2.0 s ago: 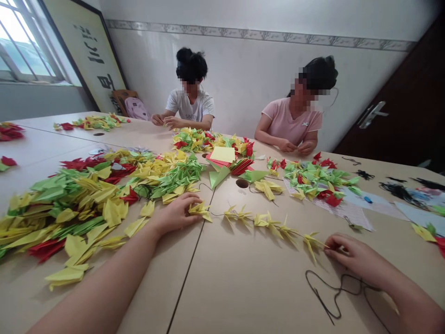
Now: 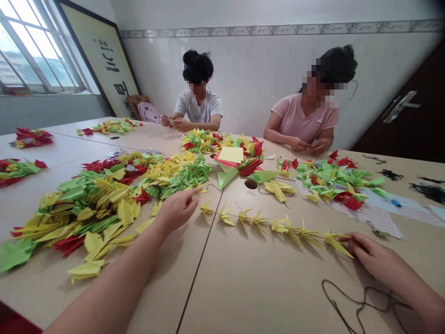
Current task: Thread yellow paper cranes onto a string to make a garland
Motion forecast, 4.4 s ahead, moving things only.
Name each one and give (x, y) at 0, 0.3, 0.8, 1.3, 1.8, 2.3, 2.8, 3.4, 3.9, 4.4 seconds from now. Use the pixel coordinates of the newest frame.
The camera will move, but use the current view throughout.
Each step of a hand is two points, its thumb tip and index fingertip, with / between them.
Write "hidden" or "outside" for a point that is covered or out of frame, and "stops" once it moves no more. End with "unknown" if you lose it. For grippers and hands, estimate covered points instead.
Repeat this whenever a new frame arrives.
string of yellow paper cranes: (280, 226) (280, 226) (279, 225) (278, 225) (276, 224) (278, 226) (275, 223) stops
left hand: (196, 198)/(202, 189) (195, 226)/(204, 197) (221, 237)/(226, 202) (227, 231)/(233, 205) (254, 238)/(256, 209) (273, 248)/(273, 214) (295, 259)/(299, 223) (317, 261)/(314, 223) (316, 259)/(309, 218) (346, 273)/(344, 232)
right hand: (348, 241)/(342, 243) (347, 242)/(340, 241) (345, 241)/(338, 240) (343, 240)/(335, 239) (344, 239)/(333, 237) (342, 239)/(332, 236) (343, 239)/(332, 236) (342, 238)/(331, 235) (346, 236)/(335, 233) (345, 235)/(335, 233)

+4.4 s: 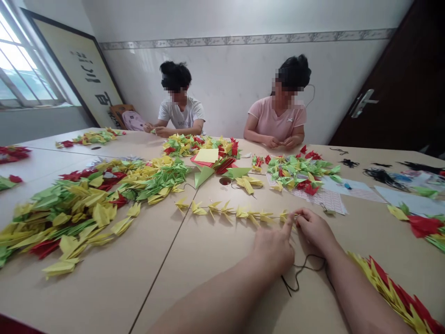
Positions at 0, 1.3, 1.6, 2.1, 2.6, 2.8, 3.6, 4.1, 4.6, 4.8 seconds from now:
left hand: (288, 246)/(288, 213) (181, 223)/(186, 195) (189, 225)/(195, 206) (204, 224)/(209, 201) (220, 225)/(222, 202) (226, 228)/(227, 199) (249, 234)/(252, 209) (265, 240)/(265, 212) (283, 244)/(282, 211) (219, 261)/(235, 226)

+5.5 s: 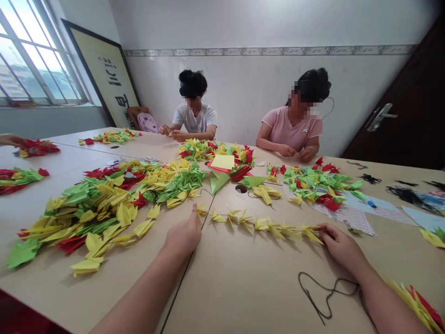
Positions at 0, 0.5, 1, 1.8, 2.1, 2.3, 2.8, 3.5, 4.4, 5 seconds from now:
left hand: (196, 219)/(193, 201) (201, 223)/(201, 198) (211, 231)/(215, 212) (229, 229)/(233, 205) (231, 233)/(245, 208) (230, 233)/(243, 212) (258, 243)/(265, 216) (257, 246)/(270, 215) (281, 249)/(284, 219) (306, 246)/(304, 220)

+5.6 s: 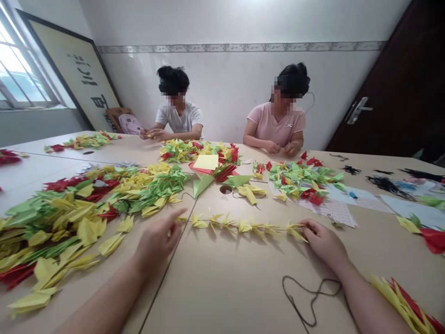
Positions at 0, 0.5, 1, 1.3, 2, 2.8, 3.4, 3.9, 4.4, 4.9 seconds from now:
left hand: (185, 221)/(190, 207) (179, 222)/(182, 217) (174, 222)/(179, 218) (175, 225)/(181, 219) (183, 224)/(183, 220) (183, 222)/(180, 217) (183, 220)/(182, 217) (183, 219)/(183, 223) (181, 216)/(180, 222) (180, 214)/(180, 218)

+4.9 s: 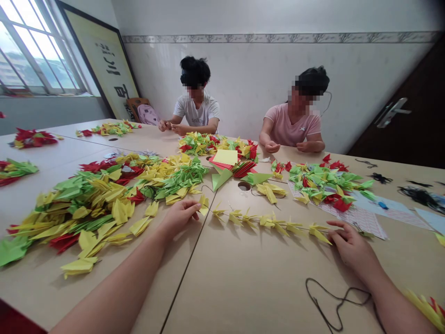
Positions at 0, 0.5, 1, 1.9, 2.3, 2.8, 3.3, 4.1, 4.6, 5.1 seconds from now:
string of yellow paper cranes: (266, 222) (266, 221) (266, 221) (265, 222) (265, 222) (265, 222) (265, 223) (265, 224) (253, 222) (253, 222)
left hand: (204, 205)/(202, 209) (202, 206)/(201, 205) (201, 213)/(203, 204) (205, 206)/(201, 203) (201, 205)/(199, 209) (214, 222)/(218, 211) (211, 217)/(210, 218) (213, 214)/(216, 210) (198, 210)/(208, 208) (196, 216)/(192, 208)
right hand: (330, 232)/(325, 223) (329, 232)/(325, 224) (330, 231)/(326, 223) (329, 232)/(325, 224) (329, 232)/(324, 225) (329, 232)/(324, 225) (328, 232)/(323, 226) (328, 231)/(323, 226) (319, 232)/(313, 226) (319, 233)/(312, 227)

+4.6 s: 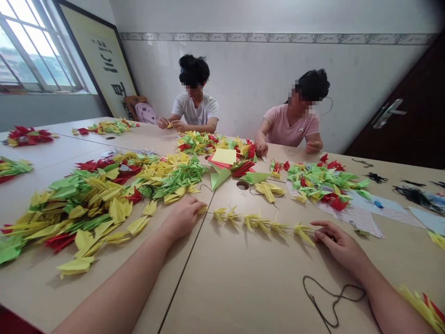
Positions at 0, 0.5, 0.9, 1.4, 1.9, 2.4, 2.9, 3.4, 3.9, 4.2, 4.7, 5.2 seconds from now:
string of yellow paper cranes: (252, 221) (252, 221) (252, 221) (252, 221) (251, 223) (244, 222) (238, 222) (239, 223) (239, 223) (239, 223) (239, 224) (247, 226)
left hand: (196, 209)/(206, 207) (194, 215)/(191, 207) (193, 217)/(203, 198) (219, 225)/(222, 214) (213, 222)/(219, 218) (207, 216)/(213, 217) (217, 225)/(220, 212) (216, 221)/(215, 224) (216, 221)/(223, 216) (215, 221)/(223, 215) (214, 217)/(220, 216) (235, 234)/(238, 225)
right hand: (316, 230)/(310, 224) (317, 232)/(310, 226) (316, 230)/(310, 226) (316, 231)/(311, 227) (315, 231)/(310, 227) (309, 233)/(305, 230) (303, 237)/(297, 235) stops

